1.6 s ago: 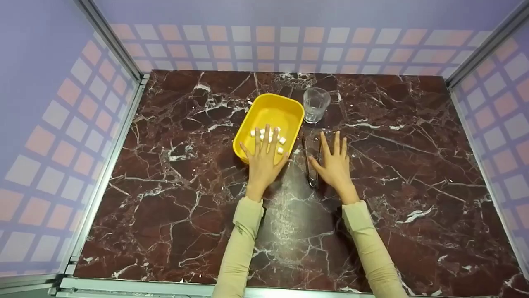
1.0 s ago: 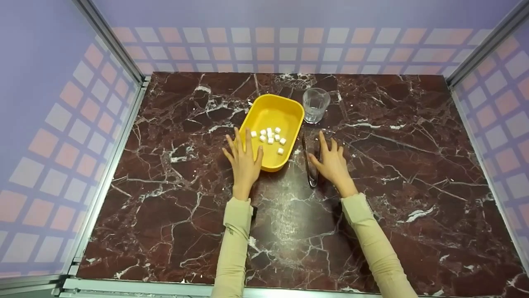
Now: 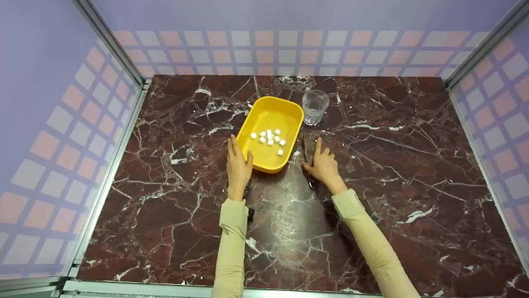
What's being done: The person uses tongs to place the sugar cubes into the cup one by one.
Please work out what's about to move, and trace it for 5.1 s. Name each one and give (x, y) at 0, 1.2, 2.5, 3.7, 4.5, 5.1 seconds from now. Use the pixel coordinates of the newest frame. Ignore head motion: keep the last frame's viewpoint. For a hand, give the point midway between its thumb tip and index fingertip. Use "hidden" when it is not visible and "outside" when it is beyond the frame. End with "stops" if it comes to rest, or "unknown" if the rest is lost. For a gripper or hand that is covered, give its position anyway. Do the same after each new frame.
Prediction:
metal tongs: (309, 160) (317, 152) (290, 121) (263, 135) stops
right hand: (308, 147) (322, 149) (293, 122) (268, 134) stops

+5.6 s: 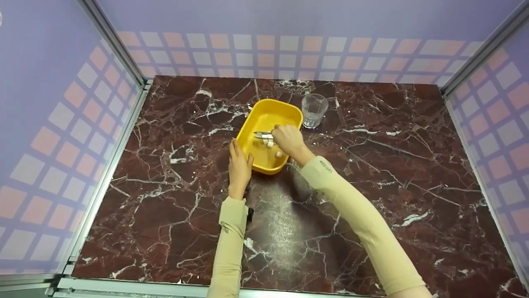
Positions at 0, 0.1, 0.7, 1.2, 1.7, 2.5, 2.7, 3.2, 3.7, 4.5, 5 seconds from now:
metal tongs: (266, 136) (268, 135) (289, 123) (317, 101) (323, 100) (322, 100) (318, 99) (295, 112) (285, 127) (284, 133) (283, 134)
white sugar cube: (257, 135) (259, 134) (277, 120) (306, 98) (314, 99) hidden hidden hidden hidden hidden hidden
right hand: (276, 134) (277, 134) (295, 123) (321, 103) (326, 104) (328, 102) (324, 102) (303, 113) (290, 128) stops

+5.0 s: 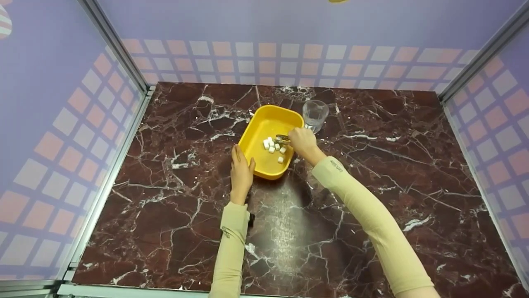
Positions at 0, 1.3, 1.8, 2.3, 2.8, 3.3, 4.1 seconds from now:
metal tongs: (284, 139) (304, 121) (323, 111) (326, 111) (325, 112) (312, 109) (290, 137)
white sugar cube: (279, 139) (292, 119) (311, 107) hidden hidden hidden hidden
right hand: (292, 138) (310, 123) (327, 113) (332, 114) (329, 114) (316, 111) (294, 137)

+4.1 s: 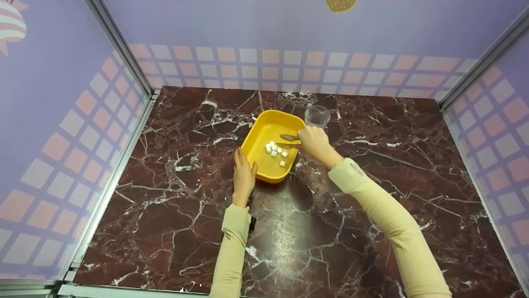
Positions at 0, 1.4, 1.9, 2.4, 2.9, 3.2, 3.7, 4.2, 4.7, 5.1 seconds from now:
metal tongs: (292, 142) (288, 147) (297, 133) (328, 113) (330, 116) (330, 116) (325, 114) (300, 124) (287, 144) (282, 152)
white sugar cube: (279, 150) (279, 149) (287, 133) hidden hidden hidden hidden hidden hidden hidden
right hand: (296, 141) (294, 146) (304, 133) (331, 113) (334, 116) (334, 116) (327, 114) (303, 125) (292, 143) (289, 153)

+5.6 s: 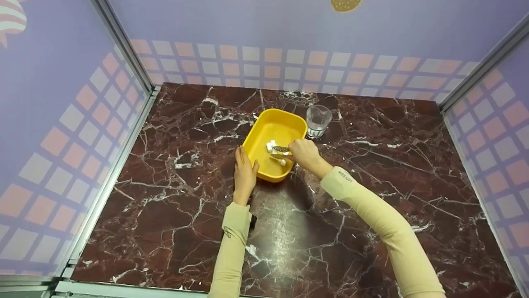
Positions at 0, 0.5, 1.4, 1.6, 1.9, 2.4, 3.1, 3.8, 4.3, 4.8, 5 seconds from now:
metal tongs: (282, 152) (281, 153) (293, 132) (305, 123) (324, 114) (326, 116) (315, 115) (296, 134) (289, 147) stops
white sugar cube: (274, 152) (274, 152) (282, 130) (295, 120) (313, 111) hidden hidden hidden hidden hidden hidden
right hand: (289, 152) (288, 152) (300, 134) (310, 124) (327, 116) (330, 118) (320, 119) (302, 134) (295, 146) stops

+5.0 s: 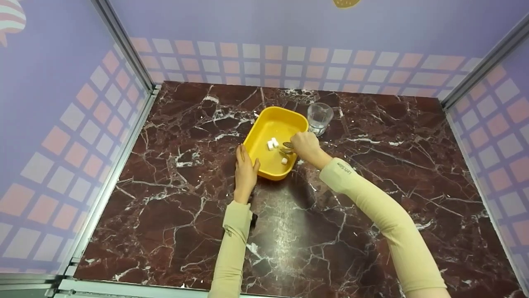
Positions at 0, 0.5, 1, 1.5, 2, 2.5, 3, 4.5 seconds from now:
metal tongs: (288, 148) (290, 145) (296, 133) (320, 112) (330, 112) (330, 113) (327, 111) (286, 154)
white sugar cube: (286, 150) (285, 146) (289, 133) hidden hidden hidden hidden hidden
right hand: (295, 143) (298, 142) (302, 133) (322, 112) (335, 113) (335, 114) (331, 113) (293, 151)

